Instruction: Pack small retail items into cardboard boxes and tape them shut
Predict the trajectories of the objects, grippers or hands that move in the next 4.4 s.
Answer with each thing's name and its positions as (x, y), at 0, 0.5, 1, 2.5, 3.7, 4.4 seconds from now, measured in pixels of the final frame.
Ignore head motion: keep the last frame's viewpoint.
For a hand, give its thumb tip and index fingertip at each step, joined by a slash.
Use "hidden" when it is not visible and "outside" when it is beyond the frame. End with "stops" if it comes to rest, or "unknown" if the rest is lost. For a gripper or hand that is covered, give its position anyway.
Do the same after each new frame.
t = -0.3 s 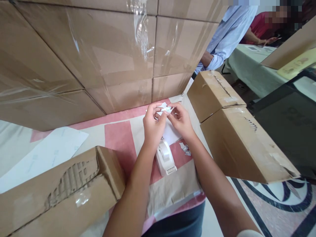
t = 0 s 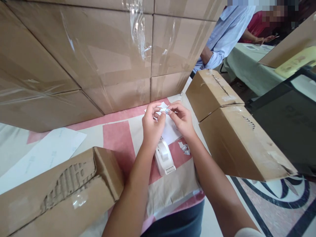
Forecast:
small white label sticker: (164, 111) (166, 111) (165, 110) (166, 112) (164, 118) (165, 119)
left hand: (164, 112)/(162, 105) (166, 113)/(161, 105) (166, 112)/(160, 105) (166, 110)/(158, 105) (163, 116)/(162, 111) (164, 117)/(161, 110)
right hand: (168, 111)/(168, 111) (168, 111)/(169, 109) (168, 112)/(169, 112) (170, 113)/(167, 115) (165, 117)/(164, 119) (167, 118)/(167, 118)

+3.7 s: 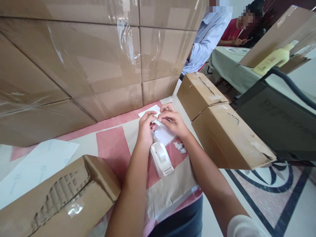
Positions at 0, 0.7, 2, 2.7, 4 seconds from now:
small white label sticker: (157, 120) (158, 122) (166, 148) (96, 214) (89, 218)
sealed cardboard box with torn patch: (62, 203) (62, 203) (62, 203) outside outside
left hand: (157, 119)/(155, 114) (157, 119)/(154, 113) (154, 170)/(159, 163) outside outside
right hand: (158, 120)/(158, 121) (160, 120)/(160, 121) (165, 150)/(169, 128) (89, 221)/(111, 195) (97, 227)/(85, 214)

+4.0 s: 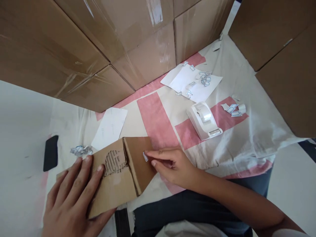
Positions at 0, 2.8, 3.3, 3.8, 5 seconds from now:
sealed cardboard box with torn patch: (116, 174) outside outside (298, 8) (294, 17)
right hand: (152, 163)/(142, 154) outside unknown

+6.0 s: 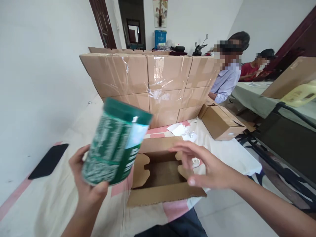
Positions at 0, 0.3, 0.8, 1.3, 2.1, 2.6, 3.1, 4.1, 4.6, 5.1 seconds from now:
small cardboard box with notched flaps: (163, 172) (164, 179) (160, 176) (158, 176) (156, 176) (157, 176) (160, 178) (157, 166) (154, 168) (153, 166)
green milk powder can: (117, 143) (166, 144) (155, 161) (154, 164) (156, 171) (157, 172) (154, 164) stops
left hand: (111, 181)/(92, 146) (146, 187)/(147, 152) (138, 172)/(145, 169) unknown
right hand: (184, 183)/(171, 145) (166, 160)/(162, 128) (165, 180)/(159, 148) (167, 182)/(159, 152) (175, 163)/(181, 168) (180, 169)/(181, 169) (181, 159)/(171, 156) (183, 158)/(176, 156) (193, 159)/(186, 155) (197, 155)/(195, 159)

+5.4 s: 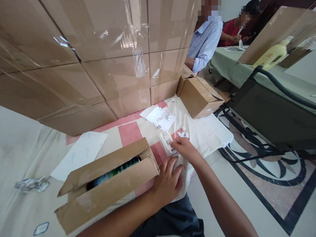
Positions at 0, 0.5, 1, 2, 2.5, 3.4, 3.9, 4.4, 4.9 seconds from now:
small cardboard box with notched flaps: (110, 183) (110, 183) (110, 183) (110, 183) (110, 183) (110, 183) (110, 183) (108, 180) (110, 176)
strip of clear tape: hidden (173, 151) (174, 153) (173, 156) (174, 169) (126, 226) (85, 230) (89, 189) (89, 182)
left hand: (178, 176)/(182, 165) (178, 178)/(180, 165) (178, 178)/(180, 163) (175, 176)/(177, 160) (176, 181)/(177, 176) (120, 234)/outside outside (81, 199)/(79, 198) (88, 191)/(85, 179)
right hand: (169, 142)/(178, 148) (173, 145)/(181, 153) (174, 149)/(186, 161) (173, 154)/(177, 165) (176, 167)/(182, 182) (125, 235)/outside (124, 215)/(124, 222) (106, 188)/(101, 166) (106, 187)/(99, 167)

